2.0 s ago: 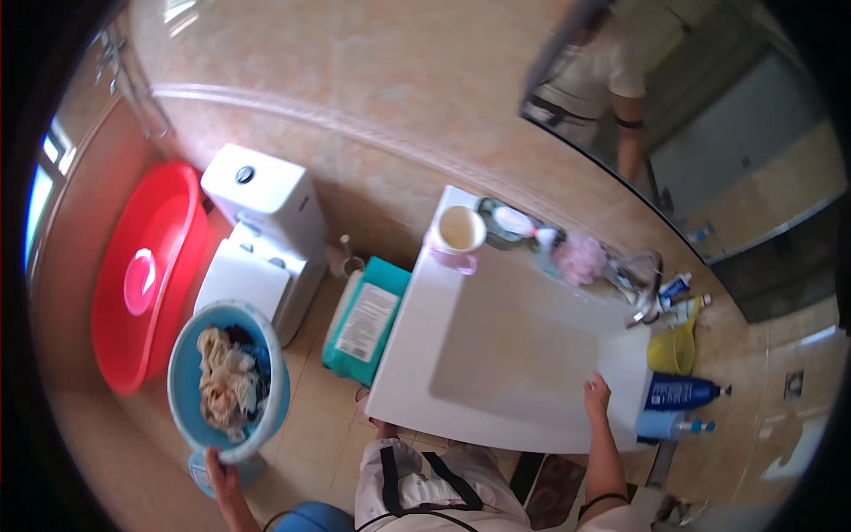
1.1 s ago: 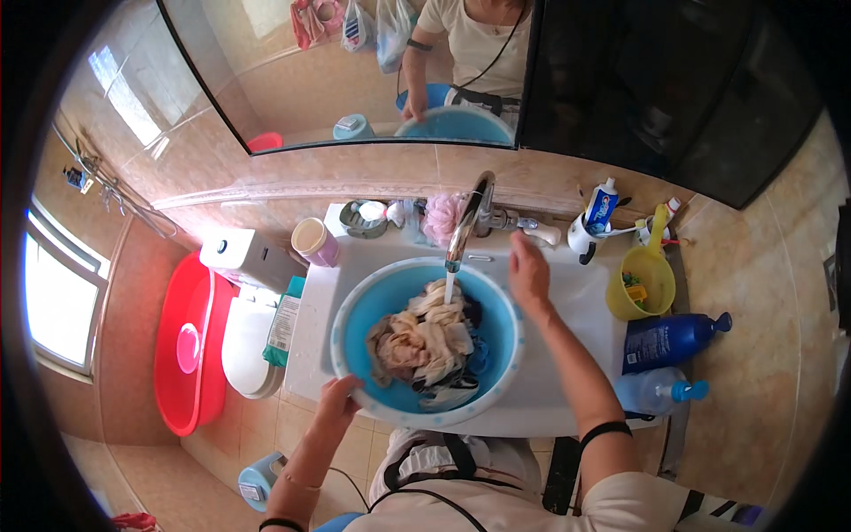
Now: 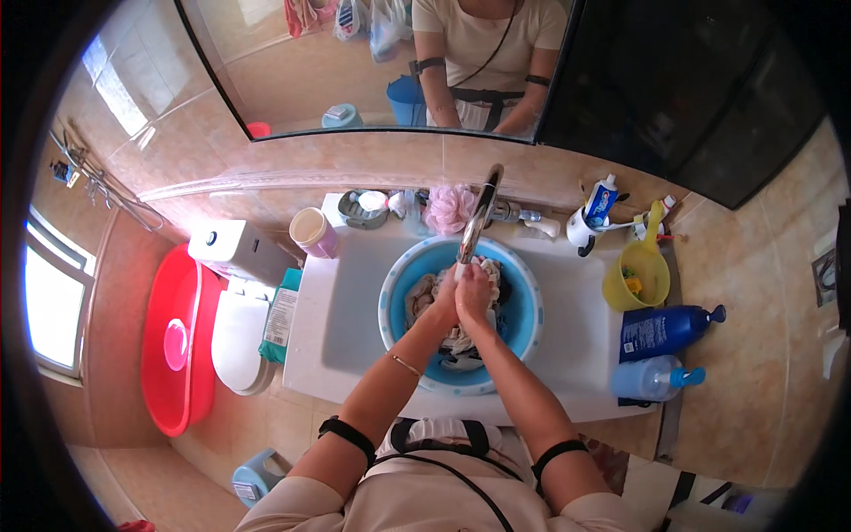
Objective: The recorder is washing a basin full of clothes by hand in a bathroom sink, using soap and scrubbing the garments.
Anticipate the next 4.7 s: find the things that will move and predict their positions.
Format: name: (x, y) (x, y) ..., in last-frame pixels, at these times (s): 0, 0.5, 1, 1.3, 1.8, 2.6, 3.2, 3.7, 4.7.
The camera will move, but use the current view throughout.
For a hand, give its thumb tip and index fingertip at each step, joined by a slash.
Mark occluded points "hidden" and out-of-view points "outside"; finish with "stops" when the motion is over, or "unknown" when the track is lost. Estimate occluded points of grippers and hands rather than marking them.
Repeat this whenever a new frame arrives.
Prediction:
left hand: (465, 257)/(483, 262) (429, 281)/(434, 281) (437, 274)/(465, 291) (437, 277)/(456, 275) (425, 278)/(447, 279) (401, 290)/(402, 280) (302, 387)/(282, 373) (306, 429)/(292, 411) (409, 443)/(424, 446)
right hand: (463, 259)/(463, 265) (446, 297)/(454, 294) (449, 256)/(454, 263) (427, 288)/(435, 298) (428, 284)/(436, 283) (457, 317)/(462, 300) (412, 423)/(404, 394) (447, 416)/(441, 411) (428, 433)/(419, 433)

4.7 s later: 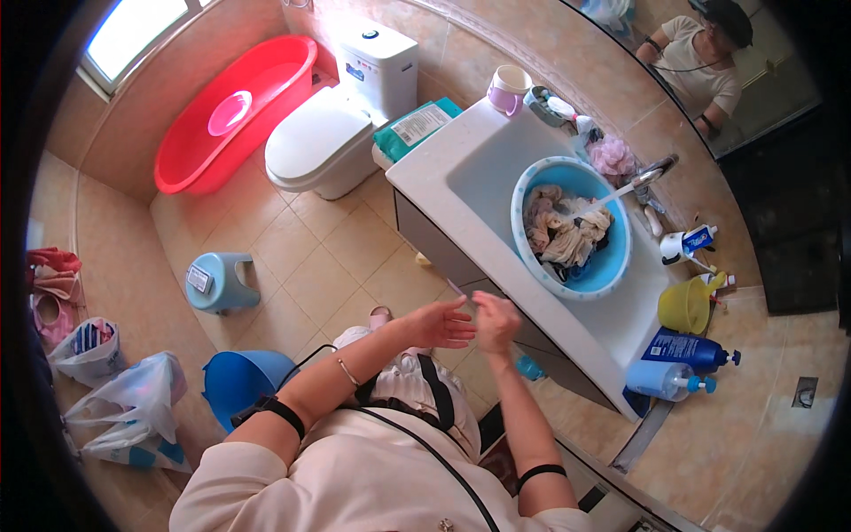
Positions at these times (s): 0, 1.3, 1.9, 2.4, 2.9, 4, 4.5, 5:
small lined trash bin: hidden (431, 187) (431, 187) (431, 187) (420, 193) (355, 223) stops
left hand: (463, 304)/(471, 317) (351, 322)/(352, 321) (277, 303)/(281, 306) (300, 262)/(301, 264) (306, 231)/(307, 232) (287, 284)/(279, 274) (267, 292)/(259, 287) (236, 289)/(230, 282)
right hand: (485, 305)/(479, 300) (343, 303)/(341, 294) (408, 207)/(405, 212) (439, 199)/(434, 206) (424, 209)/(416, 212) (321, 204)/(322, 208) (347, 190)/(345, 206) (339, 209)/(347, 198)

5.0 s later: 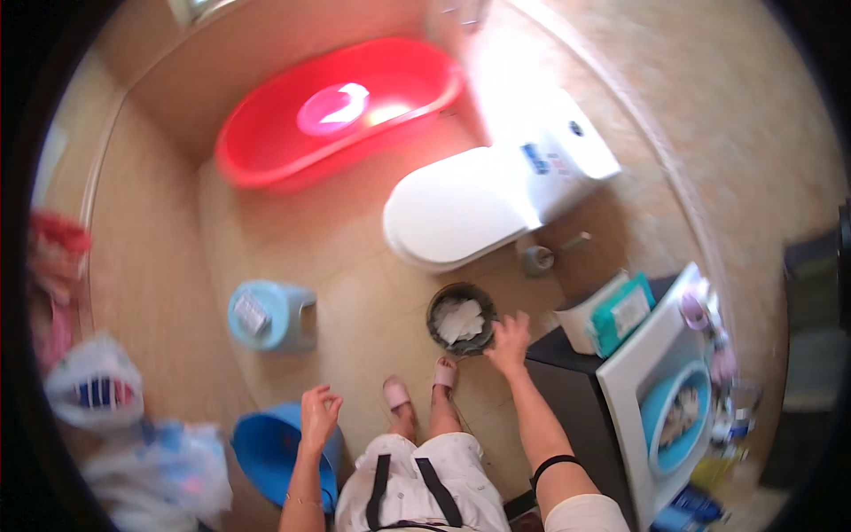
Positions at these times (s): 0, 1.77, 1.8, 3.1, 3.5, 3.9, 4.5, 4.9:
light blue plastic basin: (678, 418) (678, 418) (678, 418) (678, 418) (678, 418) (675, 414) (672, 413) (636, 404)
pile of small clothes: (679, 416) (660, 415) (659, 417) (654, 410) (679, 415) (672, 417) (665, 418) (628, 407)
left hand: (344, 406)/(332, 391) (642, 394)/(651, 370) (641, 394)/(650, 370) (661, 398)/(670, 380) (646, 368)/(660, 343) (647, 388)/(651, 376) (624, 409)/(625, 380) (614, 416)/(615, 385)
right hand: (484, 335)/(492, 321) (665, 397)/(685, 390) (665, 396)/(684, 390) (658, 390)/(656, 390) (689, 424)/(700, 424) (675, 432)/(676, 430) (684, 401)/(677, 397) (633, 403)/(647, 400)

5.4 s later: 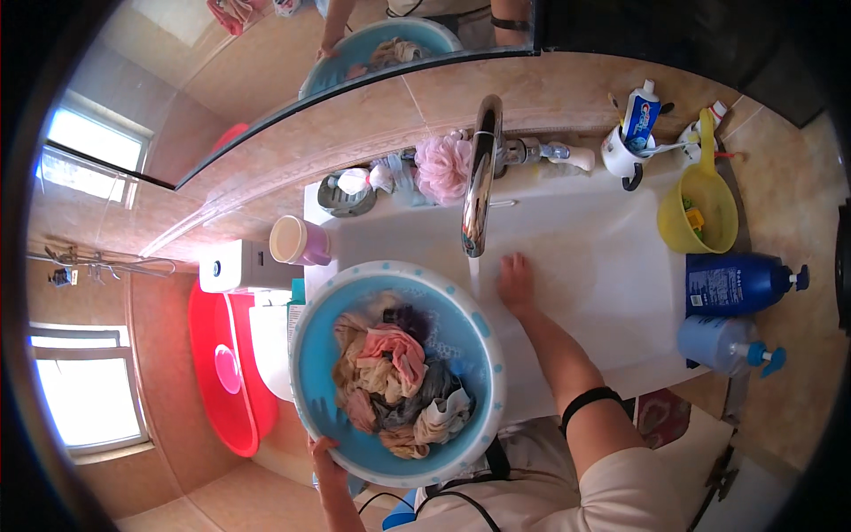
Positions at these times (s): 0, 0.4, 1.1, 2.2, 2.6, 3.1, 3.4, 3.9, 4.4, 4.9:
light blue plastic basin: (398, 374) (398, 373) (401, 370) (488, 291) stops
pile of small clothes: (400, 380) (401, 378) (403, 379) (485, 300) (490, 308) (490, 308) (490, 308) (486, 309) (498, 303) (501, 300)
left hand: (334, 443)/(326, 415) (334, 443)/(327, 415) (338, 437)/(331, 409) (422, 311)/(404, 292) (453, 244)/(472, 240) (512, 226)/(518, 218) (496, 221)/(509, 224) (483, 251)/(488, 255) (496, 275)/(479, 254) (504, 298)/(483, 273)
right hand: (505, 272)/(505, 261) (502, 266)/(503, 260) (447, 254)/(436, 260) (550, 239)/(561, 221) (461, 238)/(453, 243) (493, 224)/(489, 234) (507, 208)/(500, 219) (481, 245)/(469, 248) (485, 237)/(487, 229) (507, 261)/(513, 241)

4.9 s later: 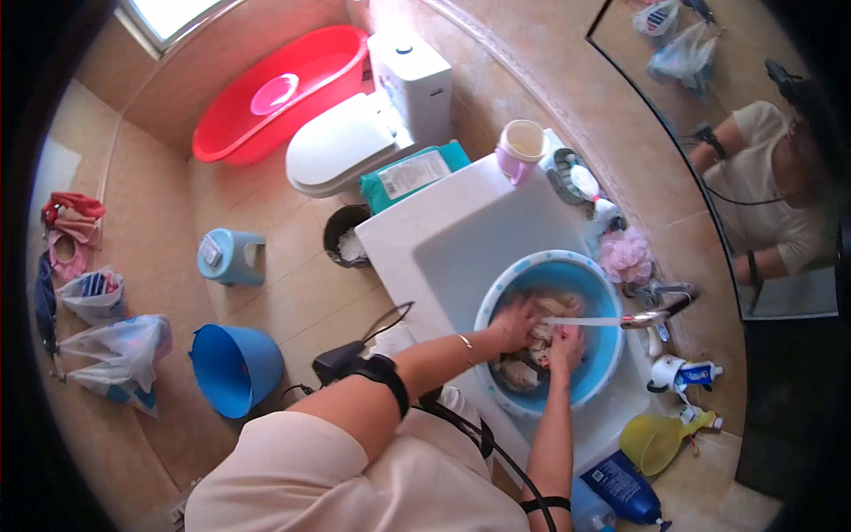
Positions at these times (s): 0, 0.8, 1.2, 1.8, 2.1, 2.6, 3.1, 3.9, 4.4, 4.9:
light blue plastic basin: (549, 334) (549, 334) (549, 334) (549, 334) (549, 334) (549, 334) (549, 334) (533, 327) (538, 323) (547, 327)
pile of small clothes: (536, 339) (529, 338) (544, 338) (540, 343) (530, 343) (542, 339) (551, 339) (551, 339) (520, 321) (507, 312)
left hand: (532, 339)/(540, 312) (500, 352)/(529, 313) (521, 325)/(533, 307) (517, 362)/(545, 318) (519, 345)/(541, 299) (536, 331)/(533, 298) (511, 346)/(533, 321) (480, 292)/(498, 273) (476, 303)/(494, 275) (486, 313)/(499, 287)
right hand: (556, 325)/(571, 321) (537, 323)/(553, 326) (567, 332)/(571, 335) (547, 345)/(571, 337) (539, 336)/(550, 334) (568, 338)/(569, 339) (533, 334)/(583, 322) (533, 348)/(562, 335) (529, 309)/(554, 304) (528, 302)/(539, 295)

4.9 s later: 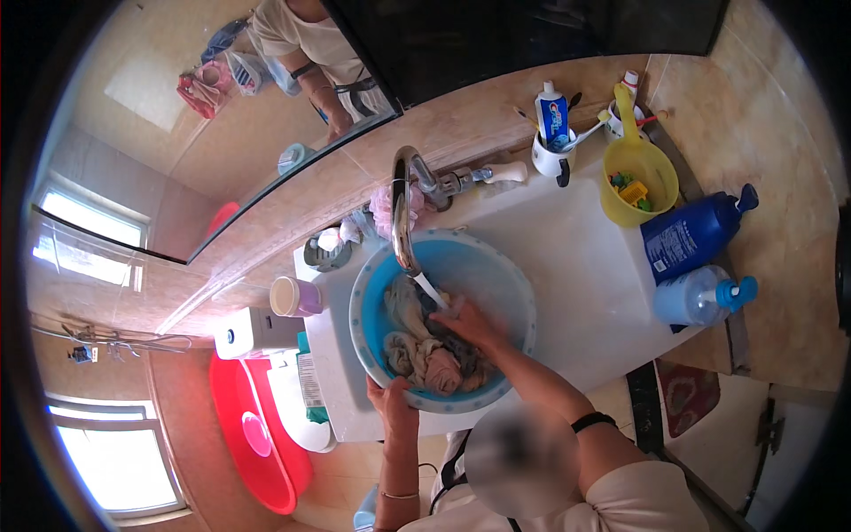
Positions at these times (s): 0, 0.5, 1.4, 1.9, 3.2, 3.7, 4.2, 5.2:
light blue plastic basin: (441, 321) (440, 323) (445, 323) (447, 321) (470, 306) stops
pile of small clothes: (432, 343) (433, 342) (437, 335) (440, 332) (479, 309) (490, 312) (488, 311) (480, 318)
left hand: (404, 381)/(387, 361) (415, 379)/(396, 361) (432, 370)/(385, 343) (435, 360)/(398, 337) (412, 350)/(391, 335) (449, 297)/(449, 283) (466, 319)/(460, 312) (434, 266)/(450, 251)
right hand: (430, 319)/(438, 296) (434, 317)/(445, 309) (441, 318)/(441, 308) (443, 310)/(444, 307) (492, 304)/(493, 293) (451, 273)/(453, 272) (477, 312)/(482, 301) (438, 256)/(456, 255)

